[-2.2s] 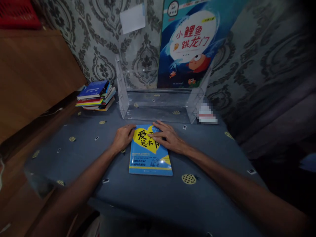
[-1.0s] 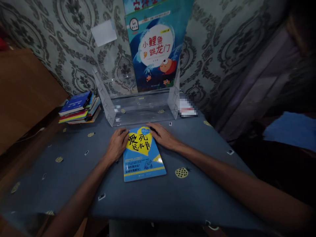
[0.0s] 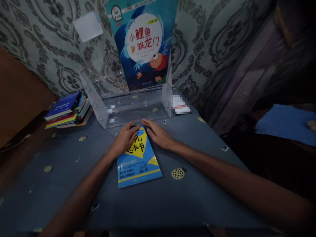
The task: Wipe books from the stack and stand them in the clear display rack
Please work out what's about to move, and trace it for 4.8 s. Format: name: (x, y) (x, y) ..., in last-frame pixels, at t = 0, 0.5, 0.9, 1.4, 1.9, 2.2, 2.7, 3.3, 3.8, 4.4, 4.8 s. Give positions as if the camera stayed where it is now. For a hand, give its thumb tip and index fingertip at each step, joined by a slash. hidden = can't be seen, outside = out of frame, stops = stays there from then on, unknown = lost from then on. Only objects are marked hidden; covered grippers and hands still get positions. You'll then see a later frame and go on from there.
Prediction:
left hand: (136, 132)/(140, 127) (136, 132)/(140, 128) (139, 133)/(141, 127) (138, 134)/(141, 128) (140, 137)/(144, 132) (148, 164)/(154, 158) (151, 190)/(158, 176) (144, 196)/(146, 179) (118, 204)/(122, 186) (116, 201)/(120, 188) (116, 194)/(121, 189)
right hand: (147, 129)/(140, 120) (146, 132)/(139, 124) (147, 131)/(139, 125) (148, 132)/(139, 124) (160, 153)/(146, 145) (166, 168)/(149, 159) (173, 188)/(155, 179) (167, 194)/(148, 183) (131, 206)/(113, 199) (132, 199)/(121, 182) (136, 163)/(131, 149)

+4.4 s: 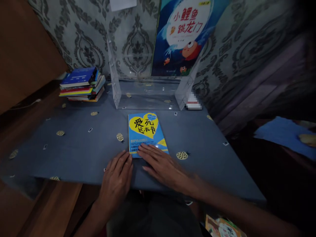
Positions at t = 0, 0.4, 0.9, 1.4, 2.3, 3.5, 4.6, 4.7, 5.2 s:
light blue book with yellow heart: (146, 134) (146, 134) (146, 134) (150, 135) (153, 113) (148, 134) stops
left hand: (130, 166)/(135, 157) (132, 160)/(136, 157) (135, 144)/(134, 133) (130, 127)/(127, 122) (143, 110)/(139, 100) (130, 137)/(144, 132) (150, 119)/(158, 115) (150, 119)/(159, 114) (150, 119)/(160, 117)
right hand: (143, 167)/(135, 153) (151, 140)/(145, 129) (153, 124)/(150, 116) (155, 125)/(151, 117) (162, 116)/(159, 111) (162, 133)/(151, 131) (166, 122)/(166, 107) (166, 123)/(167, 107) (167, 123)/(161, 106)

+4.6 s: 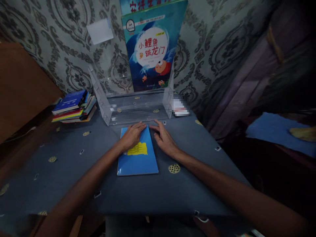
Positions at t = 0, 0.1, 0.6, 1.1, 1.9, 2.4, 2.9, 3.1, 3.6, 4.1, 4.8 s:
left hand: (139, 132)/(147, 127) (139, 132)/(148, 126) (139, 133)/(148, 129) (139, 134)/(149, 135) (141, 136)/(148, 131) (141, 173)/(156, 171) (142, 184)/(152, 176) (139, 188)/(149, 177) (136, 185)/(147, 177) (116, 152)/(121, 142) (127, 147)/(132, 138)
right hand: (155, 134)/(152, 119) (154, 135)/(152, 119) (155, 135)/(147, 119) (157, 137)/(146, 125) (159, 138)/(145, 129) (167, 166)/(149, 159) (162, 175)/(147, 173) (162, 179)/(147, 177) (158, 182)/(147, 182) (148, 159)/(142, 149) (146, 153)/(143, 143)

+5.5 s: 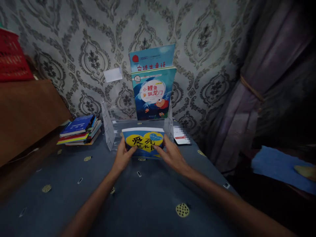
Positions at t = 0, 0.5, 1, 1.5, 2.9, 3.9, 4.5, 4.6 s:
light blue book with yellow heart: (143, 143) (144, 142) (143, 142) (141, 144) (147, 149) (147, 138) (150, 123) (150, 122)
left hand: (137, 145)/(133, 135) (137, 153)/(125, 140) (137, 153)/(128, 143) (137, 158)/(125, 147) (135, 158)/(129, 149) (137, 146)/(132, 138) (138, 132)/(134, 125) (138, 130)/(133, 123)
right hand: (154, 145)/(153, 140) (152, 154)/(155, 144) (151, 153)/(154, 143) (151, 153)/(154, 143) (158, 153)/(156, 148) (160, 144)/(157, 143) (164, 128)/(162, 126) (164, 127)/(162, 125)

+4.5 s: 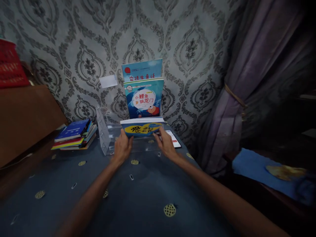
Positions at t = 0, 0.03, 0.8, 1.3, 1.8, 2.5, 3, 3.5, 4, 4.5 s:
light blue book with yellow heart: (142, 128) (143, 127) (144, 116) (147, 119) (149, 120) stops
left hand: (131, 136)/(127, 130) (131, 135)/(127, 128) (135, 128)/(129, 119) (137, 128)/(134, 123) (140, 128)/(138, 125) (140, 128)/(138, 125) (128, 135)/(130, 128) (80, 134)/(77, 128) (77, 140)/(76, 133) (68, 143)/(72, 141)
right hand: (154, 133)/(153, 131) (154, 132)/(153, 130) (155, 124)/(155, 123) (159, 123)/(157, 119) (163, 122)/(159, 116) (164, 122)/(160, 116) (162, 137)/(160, 129) (153, 158)/(148, 156) (154, 159)/(150, 159) (154, 160)/(150, 160)

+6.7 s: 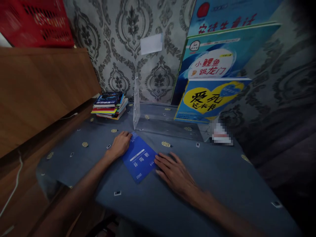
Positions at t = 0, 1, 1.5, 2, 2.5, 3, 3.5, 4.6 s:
thin dark blue booklet: (140, 159) (153, 161) (155, 161) (151, 161) (160, 163) (160, 163) (163, 167) (166, 164)
left hand: (129, 138)/(132, 137) (142, 150)/(145, 147) (152, 155)/(156, 150) (139, 146)/(139, 144) (147, 156)/(145, 159) (142, 150)/(140, 152) (155, 161)/(151, 164) (157, 153)/(158, 145)
right hand: (156, 169)/(152, 161) (155, 165)/(158, 151) (166, 164)/(166, 151) (161, 184)/(160, 161) (180, 160)/(172, 156) (177, 161)/(178, 162) (175, 160)/(172, 158) (167, 157)/(164, 147)

